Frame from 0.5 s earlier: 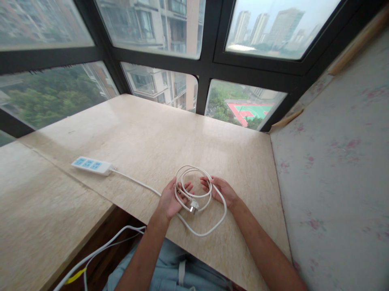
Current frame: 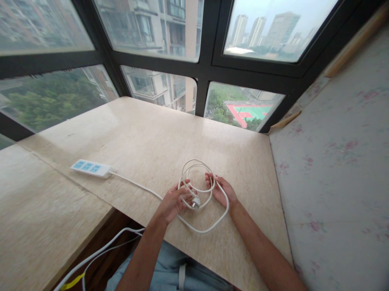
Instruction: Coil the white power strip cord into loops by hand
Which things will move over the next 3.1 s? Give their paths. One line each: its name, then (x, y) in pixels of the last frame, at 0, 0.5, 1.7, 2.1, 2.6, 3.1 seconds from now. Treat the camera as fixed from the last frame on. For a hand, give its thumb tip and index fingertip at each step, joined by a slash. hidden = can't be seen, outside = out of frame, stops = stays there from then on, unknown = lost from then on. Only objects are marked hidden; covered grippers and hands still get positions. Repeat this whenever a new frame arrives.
left hand: (190, 190)/(189, 181) (191, 186)/(187, 186) (181, 181)/(184, 184) (178, 182)/(179, 185) (176, 182)/(180, 181) (175, 186)/(177, 175)
right hand: (213, 178)/(211, 175) (211, 181)/(208, 177) (210, 184)/(207, 183) (211, 183)/(209, 185) (218, 178)/(216, 179) (218, 178)/(211, 175)

